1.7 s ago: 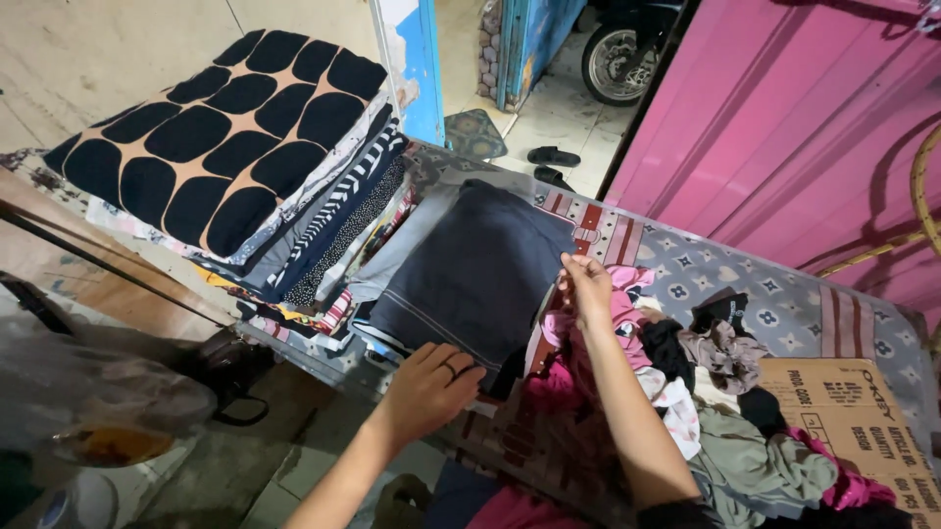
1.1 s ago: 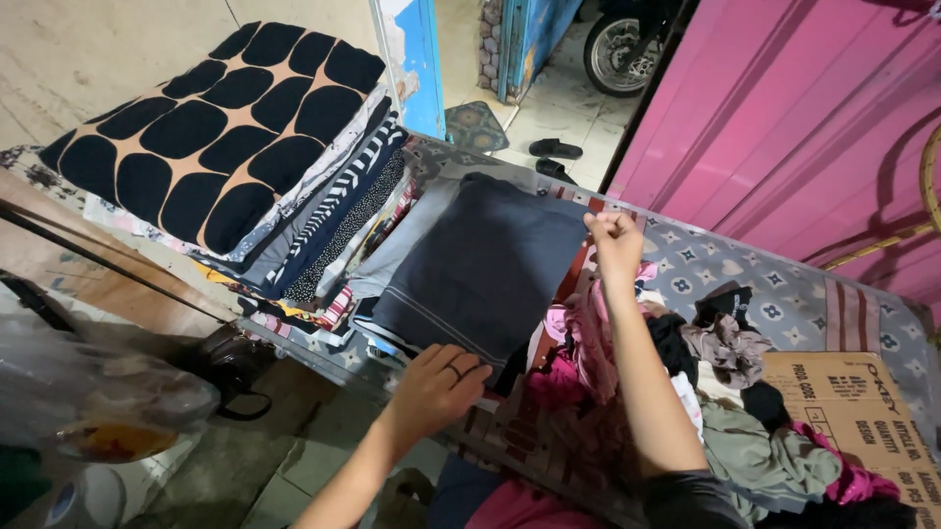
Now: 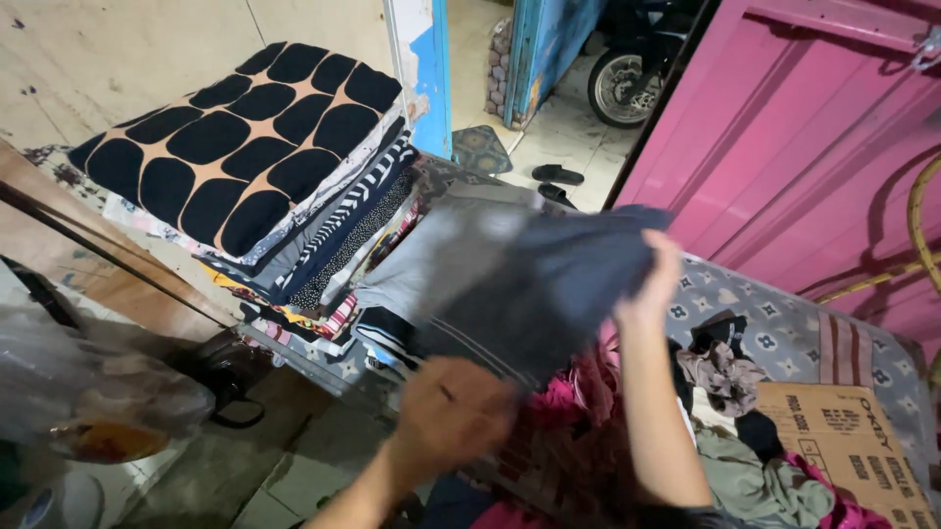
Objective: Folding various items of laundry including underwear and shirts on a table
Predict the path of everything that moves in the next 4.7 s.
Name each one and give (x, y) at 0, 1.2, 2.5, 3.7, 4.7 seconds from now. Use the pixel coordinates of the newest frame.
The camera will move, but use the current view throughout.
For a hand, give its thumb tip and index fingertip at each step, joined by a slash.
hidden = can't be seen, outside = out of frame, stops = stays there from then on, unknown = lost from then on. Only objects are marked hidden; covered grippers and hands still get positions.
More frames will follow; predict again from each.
dark blue-grey boxer briefs: (544, 291) (634, 426) hidden hidden hidden
light grey folded garment: (438, 257) (465, 251) (425, 271) (445, 280) (449, 270)
left hand: (509, 405)/(509, 391) (456, 324)/(482, 303) (371, 296)/(351, 307) (424, 214)/(425, 222) (438, 195)/(422, 199)
right hand: (648, 241)/(649, 237) (620, 405)/(638, 409) (462, 265)/(471, 216) (431, 277)/(437, 236) (440, 265)/(449, 230)

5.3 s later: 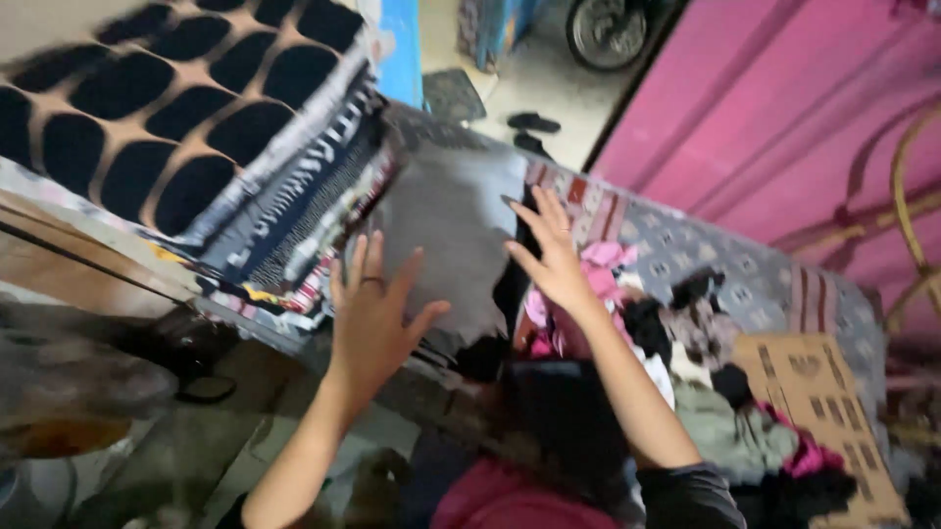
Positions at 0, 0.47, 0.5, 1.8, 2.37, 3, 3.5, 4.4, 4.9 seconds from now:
dark blue-grey boxer briefs: (563, 416) (577, 416) (580, 415) (736, 378) (460, 194) (472, 227) (468, 239) (469, 240) (471, 252)
left hand: (447, 310)/(422, 259) (514, 388)/(499, 394) (515, 383)/(500, 393) (546, 432)/(566, 406) (428, 313)/(449, 278) (474, 326)/(482, 312) (477, 335)/(485, 329) (520, 348)/(511, 342) (418, 276)/(372, 283)
right hand: (509, 245)/(513, 207) (614, 371)/(606, 362) (620, 372)/(615, 361) (830, 310)/(835, 301) (550, 130)/(571, 114) (552, 187)/(551, 172) (558, 196)/(551, 177) (506, 206)/(497, 183) (446, 161)/(453, 139)

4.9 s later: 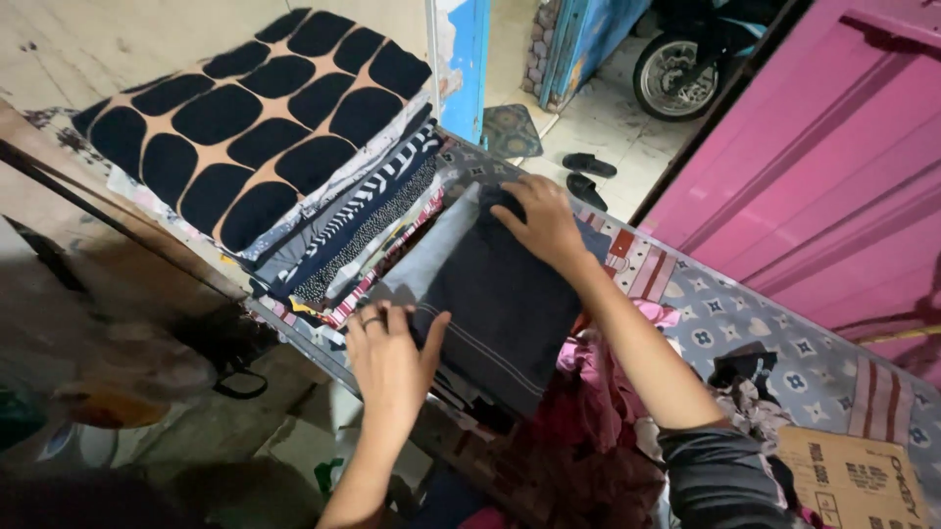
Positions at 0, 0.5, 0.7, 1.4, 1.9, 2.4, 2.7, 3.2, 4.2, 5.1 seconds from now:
dusty mauve underwear: hidden hidden hidden hidden hidden hidden (641, 510) (643, 507) (682, 473) (682, 473)
small hot pink garment: hidden hidden hidden hidden hidden hidden hidden (630, 438) (647, 494) outside
left hand: (447, 318)/(403, 318) (445, 338)/(418, 318) (508, 423)/(513, 381) (510, 417)/(497, 418) (530, 373)/(488, 296) (513, 391)/(487, 313) (561, 426)/(557, 386) (616, 478)/(609, 477) (650, 496)/(659, 481) (751, 438)/(761, 421)
right hand: (493, 208)/(503, 187) (492, 201)/(494, 182) (485, 225)/(477, 207) (488, 227)/(480, 198) (481, 230)/(476, 207) (548, 256)/(553, 209) (795, 461)/(789, 437) outside outside outside

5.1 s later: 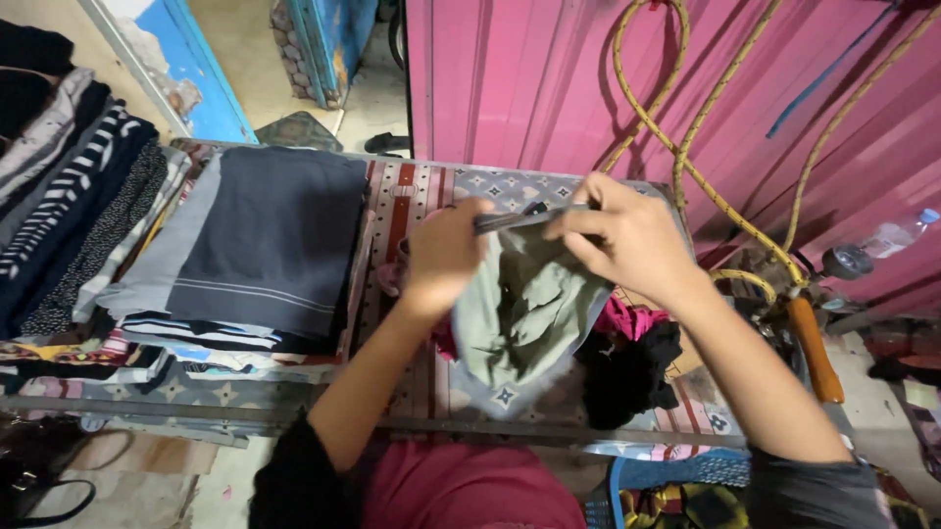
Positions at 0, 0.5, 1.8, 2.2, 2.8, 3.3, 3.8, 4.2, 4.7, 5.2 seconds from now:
sage green boxer briefs: (526, 301) (536, 231) (531, 299) (517, 411) (481, 387) (484, 384) (480, 412) (483, 414) (497, 413) (502, 346)
left hand: (485, 228)/(489, 215) (370, 206)/(411, 194) (329, 238)/(369, 226) (357, 325)/(359, 288) (402, 306)/(402, 298) (405, 308)/(401, 306) (506, 366)/(494, 361) (509, 374)/(502, 368) (496, 370)/(489, 361) (425, 362)/(426, 351)
right hand: (569, 228)/(561, 230) (717, 186)/(708, 173) (758, 314)/(735, 321) (711, 384)/(702, 378) (604, 343)/(597, 348) (600, 355)/(609, 344) (513, 372)/(507, 350) (521, 367)/(513, 346) (522, 353)/(506, 334) (574, 323)/(573, 317)

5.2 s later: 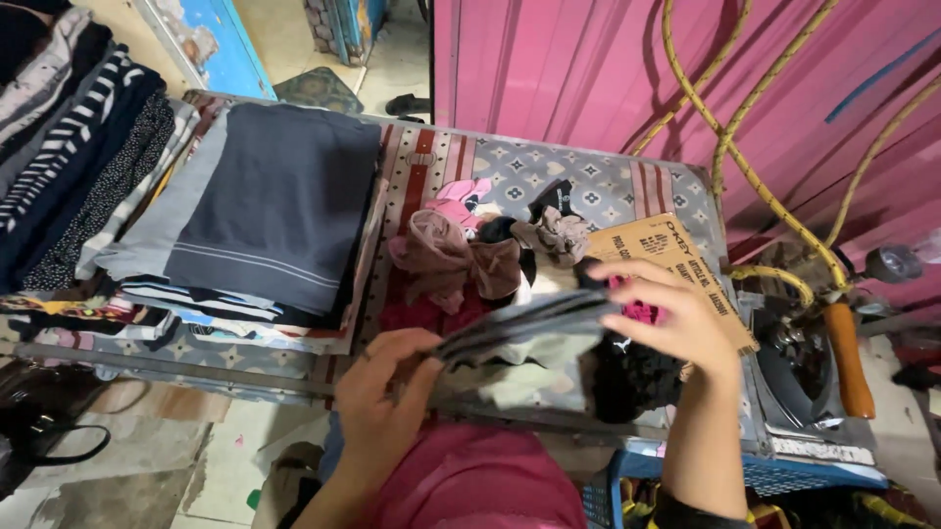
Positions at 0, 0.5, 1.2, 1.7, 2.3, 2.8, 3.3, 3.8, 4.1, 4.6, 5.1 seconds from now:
sage green boxer briefs: (522, 345) (560, 346) (494, 374) (489, 378) (503, 382) (400, 217) (278, 208) (270, 203) (263, 213) (256, 203) (264, 198)
left hand: (438, 359)/(440, 347) (489, 262)/(493, 255) (408, 350)/(410, 340) (404, 345)/(399, 346) (396, 383)/(394, 388) (219, 323)/(235, 320) (143, 249)/(142, 234) (116, 248)/(92, 232) (109, 255)/(81, 236) (127, 248)/(98, 240) (125, 259)/(96, 242)
right hand: (601, 324)/(600, 318) (681, 304)/(686, 305) (428, 451)/(410, 406) (535, 320)/(536, 293) (579, 320)/(578, 313) (486, 63)/(488, 46) (230, 72)/(222, 71) (217, 94)/(208, 82) (221, 101)/(209, 92) (317, 102)/(348, 111) (350, 101)/(348, 96)

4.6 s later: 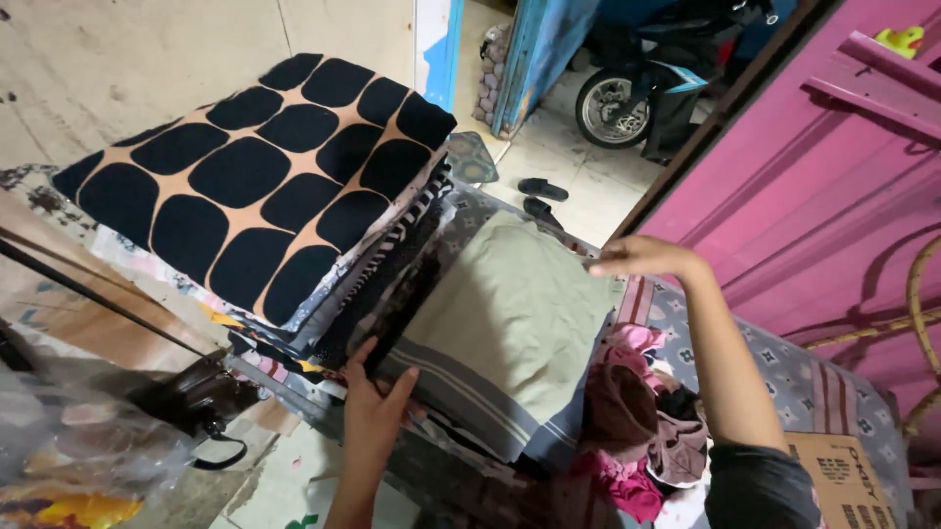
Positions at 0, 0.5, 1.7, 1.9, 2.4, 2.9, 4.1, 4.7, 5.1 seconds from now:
dusty mauve underwear: (647, 423) (647, 423) (647, 423) (647, 423) (647, 423) (647, 423) (647, 423) (622, 413) (877, 467)
taupe underwear: (736, 427) (736, 427) (736, 427) (736, 427) (736, 427) (736, 427) (843, 477) (863, 518) (863, 518)
left hand: (411, 368)/(375, 340) (411, 383)/(381, 348) (538, 404)/(497, 349) (602, 459)/(585, 416) outside outside outside/(621, 525) (603, 502)/(603, 491) (606, 507)/(608, 499)
right hand: (594, 267)/(598, 268) (608, 263)/(602, 253) (604, 323)/(604, 271) (747, 430)/(745, 404) outside outside (870, 438)/(884, 423) (671, 459)/(665, 436) (923, 510)/(940, 497)

